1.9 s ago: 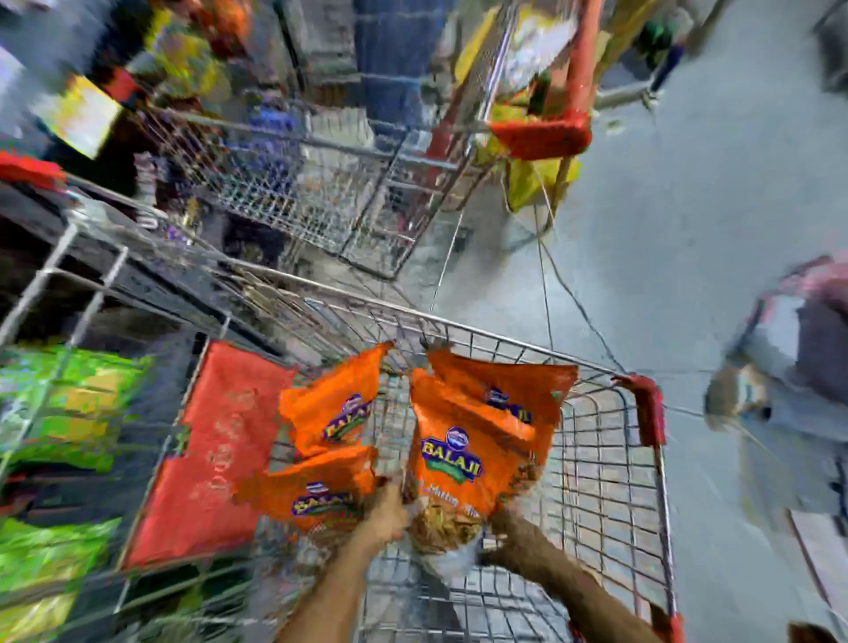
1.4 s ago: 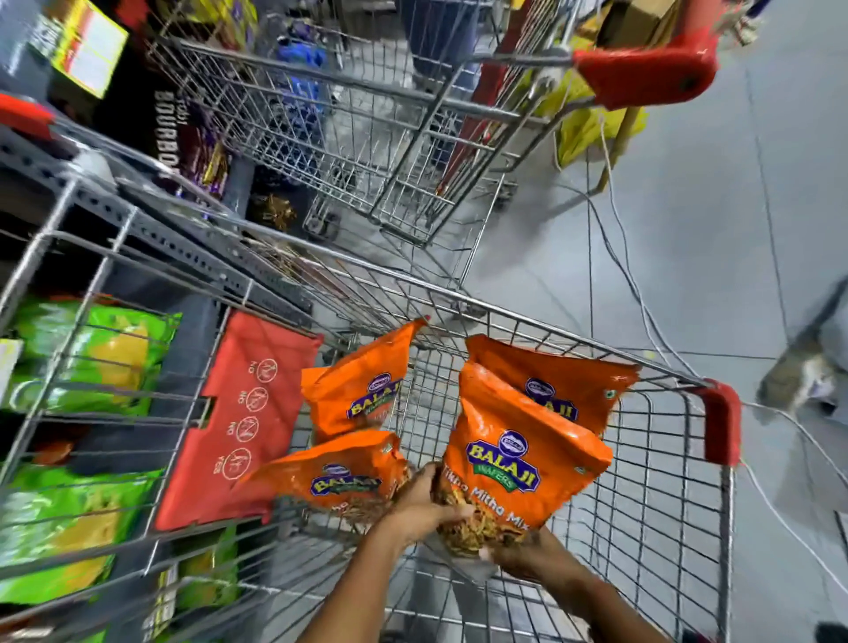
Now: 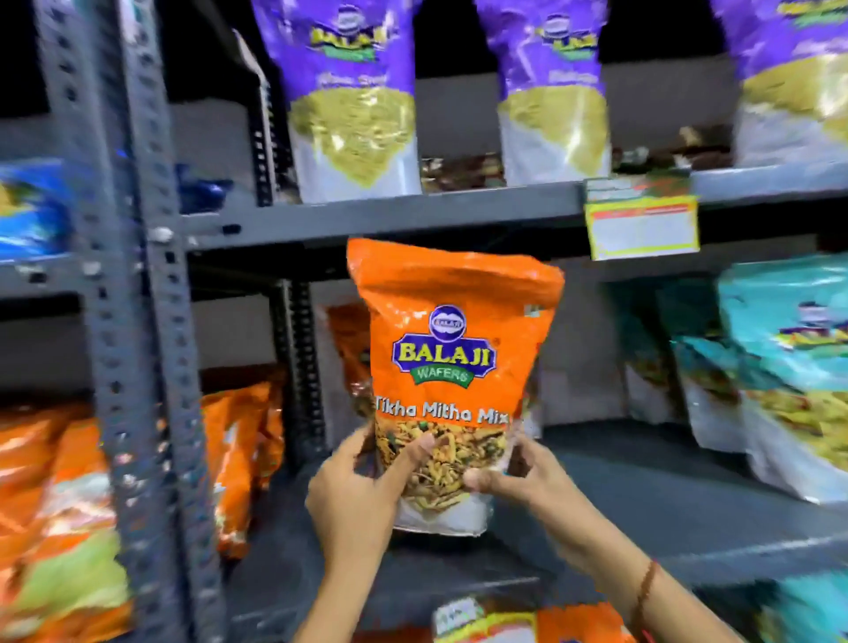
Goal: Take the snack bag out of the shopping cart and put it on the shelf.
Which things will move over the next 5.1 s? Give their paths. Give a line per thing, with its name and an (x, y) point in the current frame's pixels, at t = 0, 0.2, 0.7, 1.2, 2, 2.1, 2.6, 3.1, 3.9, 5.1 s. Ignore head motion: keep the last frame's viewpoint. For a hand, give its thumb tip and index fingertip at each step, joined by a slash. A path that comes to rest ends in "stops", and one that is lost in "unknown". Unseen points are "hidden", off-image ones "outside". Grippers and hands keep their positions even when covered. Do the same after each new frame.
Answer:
orange Balaji snack bag: (444, 382) (391, 388) (374, 397) (368, 394) hidden hidden hidden hidden hidden (365, 403)
orange Balaji snack bag: outside outside outside outside outside outside outside hidden outside (527, 380)
left hand: (428, 436)/(397, 424) (380, 413)/(359, 417) (370, 422)/(354, 428) (373, 420)/(338, 403) outside outside outside unknown
right hand: (470, 484)/(471, 439) (408, 455)/(409, 426) (395, 441)/(394, 418) (411, 404)/(438, 379) outside outside unknown

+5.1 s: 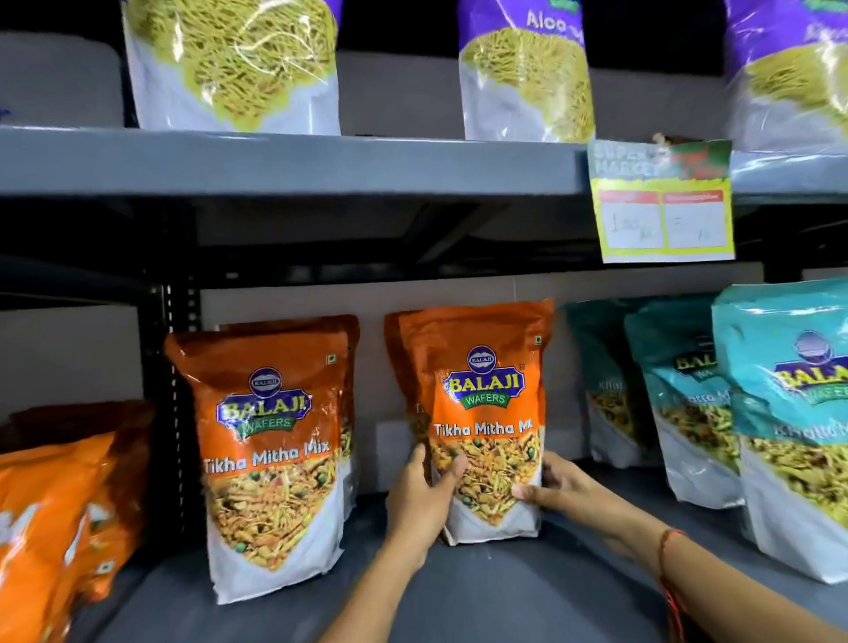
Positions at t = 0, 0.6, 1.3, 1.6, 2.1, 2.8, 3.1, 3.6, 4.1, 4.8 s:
orange Balaji snack bag: (484, 422) (552, 426) stops
orange Balaji snack bag: hidden hidden hidden hidden hidden hidden outside outside (472, 435) (427, 465)
left hand: (469, 455)/(445, 446) (547, 421)/(506, 384) unknown
right hand: (508, 494)/(505, 461) (597, 424)/(638, 387) unknown

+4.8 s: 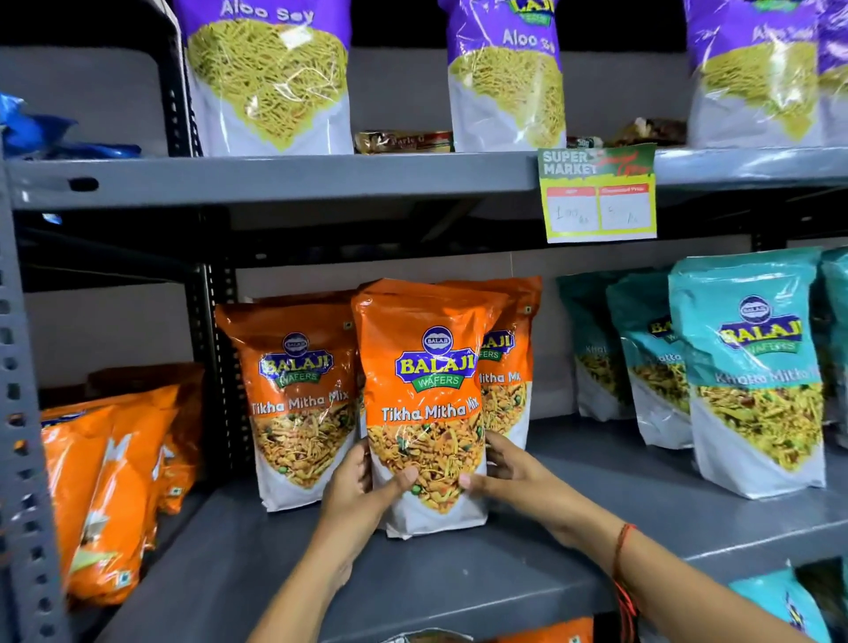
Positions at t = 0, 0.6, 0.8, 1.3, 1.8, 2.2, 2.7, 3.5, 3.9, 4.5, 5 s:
orange Balaji snack bag: hidden hidden hidden hidden hidden hidden outside (684, 362) (646, 388) stops
left hand: (422, 476)/(396, 434) (759, 399)/(702, 339) outside unknown
right hand: (462, 479)/(461, 430) (835, 395)/outside outside unknown

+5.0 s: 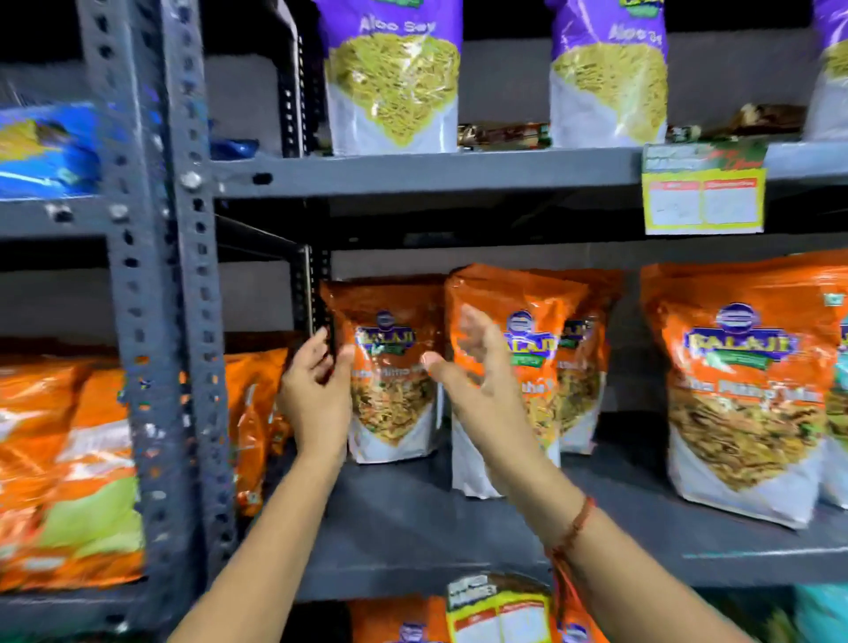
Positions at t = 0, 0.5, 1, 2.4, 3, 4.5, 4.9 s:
orange Balaji snack bag: (388, 371) (391, 369) (407, 372) (422, 385) stops
orange Balaji snack bag: (583, 365) (583, 365) (583, 365) (583, 365) (583, 365) (583, 365) (553, 359)
orange Balaji snack bag: (514, 378) (514, 378) (514, 378) (500, 379) (409, 394) stops
left hand: (348, 354)/(327, 339) (347, 417)/(353, 414) (360, 416)/(373, 417) (493, 469)/(468, 426) (390, 498)/(370, 447) (573, 421)/(532, 374) (561, 435)/(504, 409)
right hand: (419, 364)/(445, 315) (389, 438)/(398, 426) (383, 439)/(400, 429) (518, 489)/(516, 425) (417, 516)/(436, 459) (567, 430)/(597, 380) (566, 445)/(582, 400)

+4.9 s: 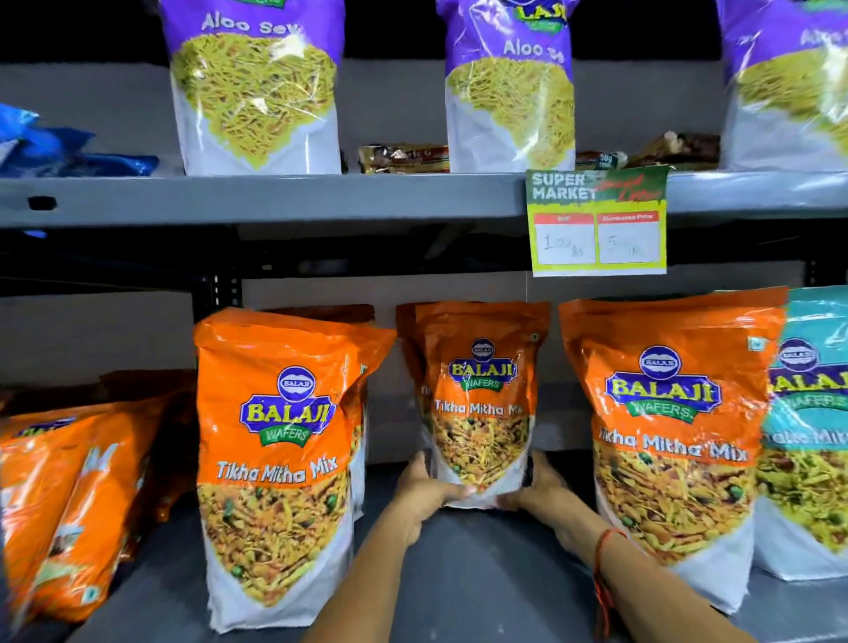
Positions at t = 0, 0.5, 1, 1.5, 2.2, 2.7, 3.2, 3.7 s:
orange Balaji snack bag: (481, 402) (472, 410) (471, 411) (476, 418) (478, 434) (478, 434) hidden hidden
orange Balaji snack bag: (673, 441) (673, 441) (673, 441) (673, 441) (648, 427) (551, 407) (483, 436) (480, 434)
left hand: (486, 493)/(434, 457) (473, 502)/(430, 471) (476, 503)/(429, 477) (478, 481)/(440, 447) (694, 578)/(630, 503) (592, 556)/(531, 485) (523, 586)/(453, 516) (518, 586)/(452, 514)
right hand: (493, 504)/(516, 446) (487, 516)/(503, 458) (490, 516)/(501, 455) (502, 501)/(533, 437) (705, 600)/(737, 576) (607, 588)/(626, 541) (531, 614)/(538, 543) (530, 615)/(535, 538)

